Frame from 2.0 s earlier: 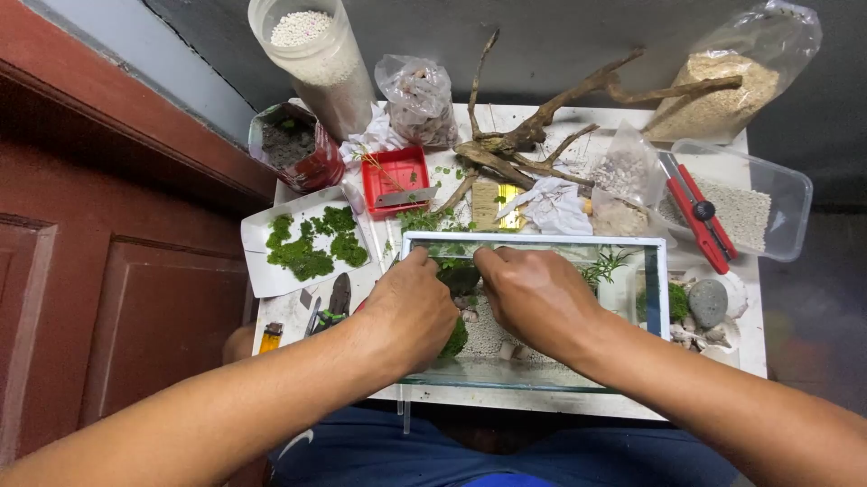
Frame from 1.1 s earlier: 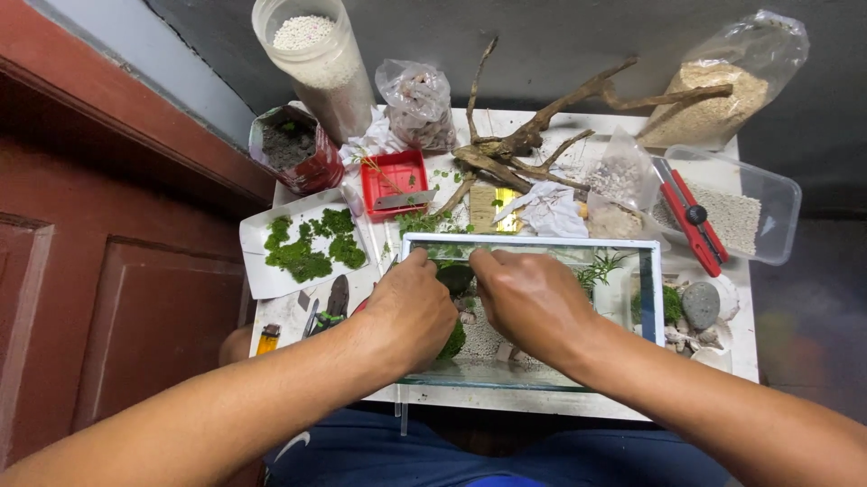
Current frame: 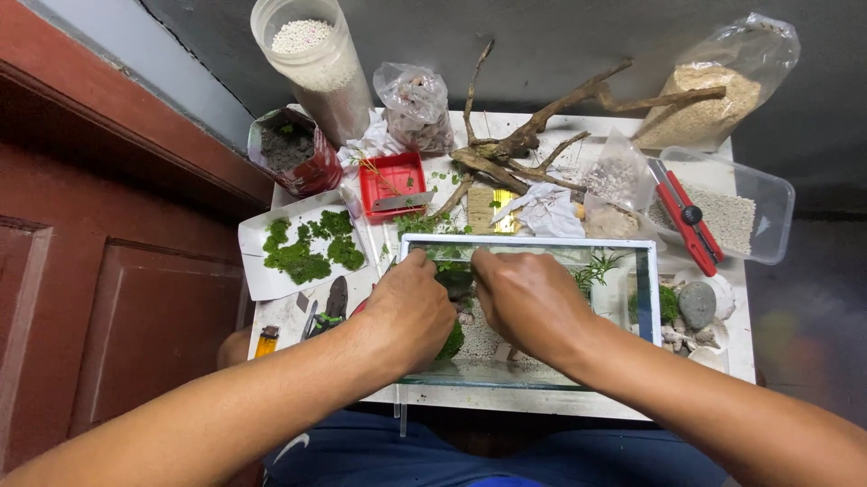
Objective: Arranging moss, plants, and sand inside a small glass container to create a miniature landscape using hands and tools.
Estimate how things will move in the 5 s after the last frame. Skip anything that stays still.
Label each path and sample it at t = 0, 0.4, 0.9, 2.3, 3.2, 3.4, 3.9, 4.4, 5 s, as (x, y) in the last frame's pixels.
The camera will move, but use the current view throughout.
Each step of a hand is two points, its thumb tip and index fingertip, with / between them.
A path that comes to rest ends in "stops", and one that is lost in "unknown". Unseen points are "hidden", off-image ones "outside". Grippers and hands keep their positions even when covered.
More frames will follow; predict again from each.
metal spoon: (459, 280) (490, 254) hidden (286, 145) (432, 173) (514, 236) (490, 282) (456, 284) (451, 287)
left hand: (428, 321)/(414, 323) (437, 336)/(414, 333) (444, 325)/(443, 311) (431, 330)/(432, 330) (429, 321)/(420, 326) (428, 321)/(414, 324) stops
right hand: (485, 280)/(487, 286) (536, 242)/(532, 243) (279, 79)/(277, 132) (313, 112)/(302, 126) (479, 152)/(476, 154) (566, 218)/(556, 215) (518, 270)/(511, 266) (476, 291)/(475, 293) (473, 290)/(465, 282)

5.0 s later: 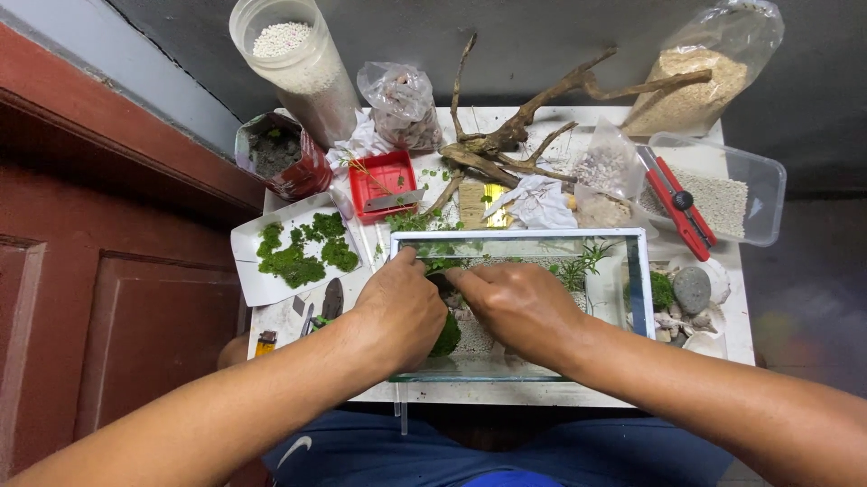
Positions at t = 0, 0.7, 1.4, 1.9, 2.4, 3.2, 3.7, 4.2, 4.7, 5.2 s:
right hand: (465, 286)/(457, 278) (467, 290)/(457, 282) (469, 276)/(462, 272) (462, 283)/(453, 276) (460, 281)/(452, 276) (458, 279)/(456, 281) (469, 282)/(480, 291) (458, 279)/(464, 289) (453, 279)/(454, 284) (454, 277)/(453, 280)

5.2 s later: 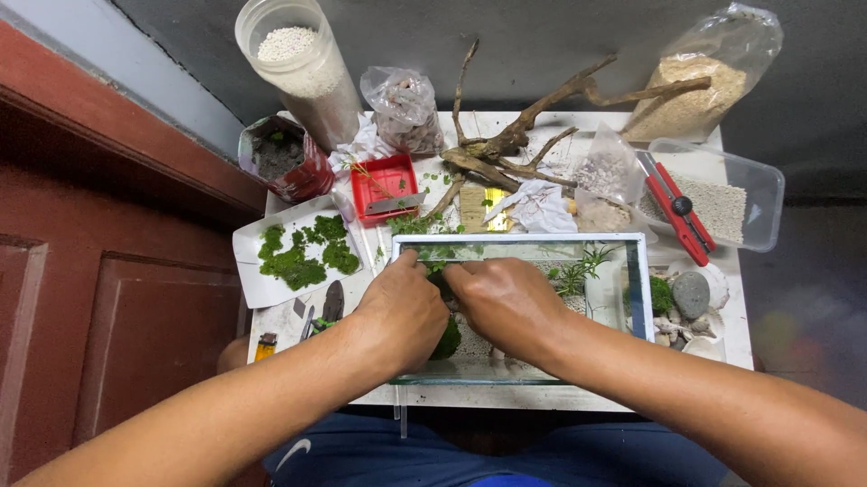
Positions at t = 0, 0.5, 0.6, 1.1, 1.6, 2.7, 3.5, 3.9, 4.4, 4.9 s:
metal spoon: (442, 284) (448, 277) (451, 278) (444, 281) (444, 281) (537, 319) stops
left hand: (420, 325)/(410, 323) (418, 323)/(410, 323) (420, 323)/(410, 324) (419, 323)/(409, 326) (420, 325)/(408, 327) (454, 375)/(412, 338) (459, 376)/(438, 321) (458, 377)/(436, 322) (454, 378)/(438, 330) (417, 384)/(408, 335)
right hand: (456, 281)/(456, 283) (472, 271)/(468, 270) (473, 269)/(470, 268) (472, 274)/(459, 273) (470, 273)/(461, 270) (545, 306)/(581, 313) (498, 203)/(508, 210) (499, 217)/(496, 203) (500, 238)/(500, 205) (498, 201)/(507, 188)

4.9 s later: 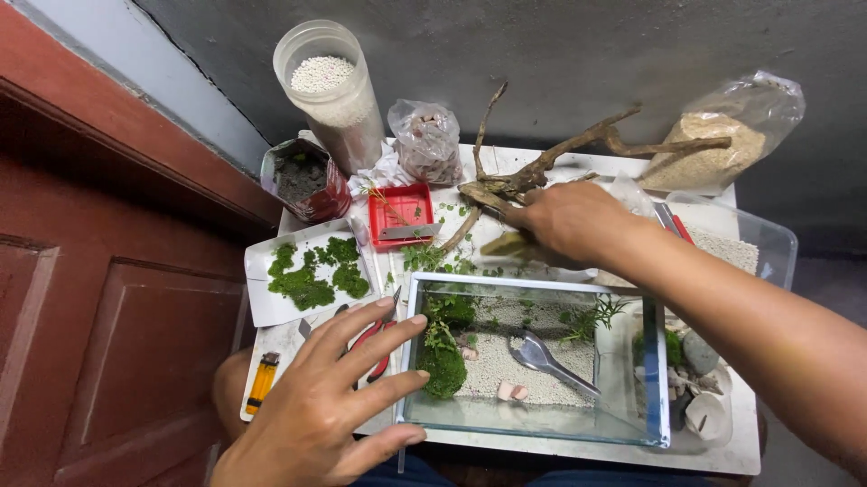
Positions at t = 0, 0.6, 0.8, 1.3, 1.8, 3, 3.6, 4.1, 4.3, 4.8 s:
wooden paintbrush with red tip: (523, 245) (551, 207) (569, 187) (568, 216) (545, 208) (663, 320) (461, 305) stops
left hand: (428, 434)/(422, 381) (418, 375)/(421, 348) (458, 280)/(454, 222) (567, 266)/(548, 207) (518, 215)/(523, 212) (491, 319)/(490, 287) (438, 373)/(416, 367) (435, 375)/(412, 367) stops
right hand: (513, 240)/(522, 227) (573, 200)/(573, 202) (612, 182)/(610, 176) (596, 196)/(588, 191) (578, 218)/(569, 198) (645, 321)/(624, 288) (461, 319)/(470, 320) stops

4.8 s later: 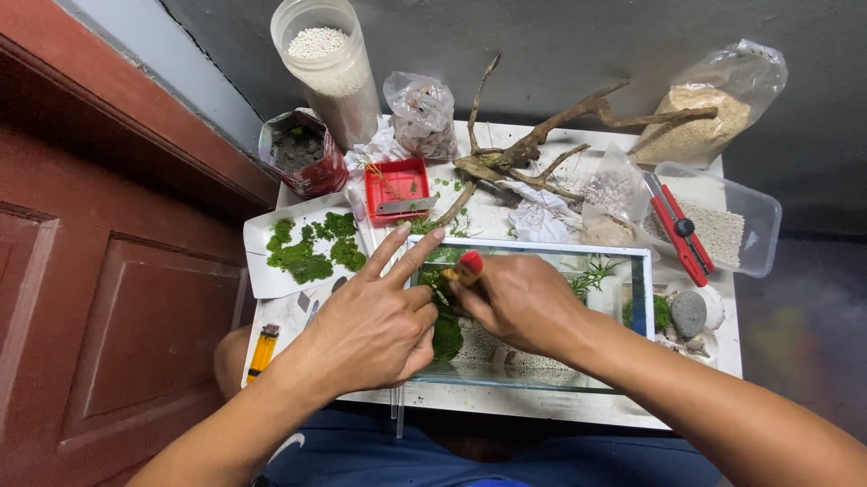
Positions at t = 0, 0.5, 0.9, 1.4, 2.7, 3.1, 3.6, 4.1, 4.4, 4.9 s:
wooden paintbrush with red tip: (457, 275) (455, 282) (462, 274) (456, 276) (450, 276) (456, 269) (453, 280) (587, 261) (478, 278) (468, 273)
right hand: (454, 288)/(465, 288) (455, 299)/(466, 301) (461, 286)/(477, 290) (461, 292)/(472, 292) (459, 294)/(475, 303) (462, 285)/(474, 289) (457, 297)/(469, 303) (569, 269)/(559, 247) (472, 295)/(474, 294) (460, 290)/(475, 299)

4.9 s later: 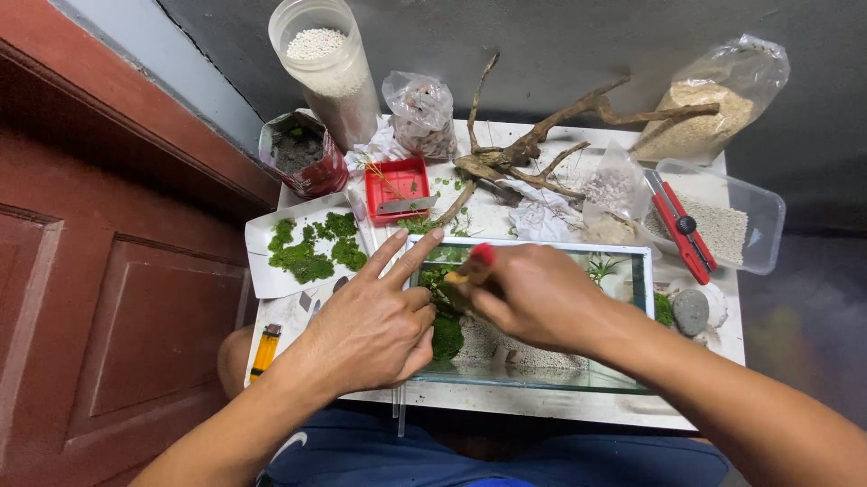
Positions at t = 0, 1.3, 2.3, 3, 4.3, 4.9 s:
metal spoon: (542, 328) (542, 328) (530, 319) (514, 311) hidden hidden
wooden paintbrush with red tip: (465, 273) (526, 178) (517, 185) stops
left hand: (428, 336)/(407, 328) (427, 340)/(451, 302) (447, 322)/(472, 294) (436, 315)/(460, 285) stops
right hand: (458, 290)/(474, 298) (538, 163)/(540, 178) (576, 332)/(571, 344) (557, 313)/(555, 318) (491, 311)/(495, 318) (504, 314)/(488, 307)

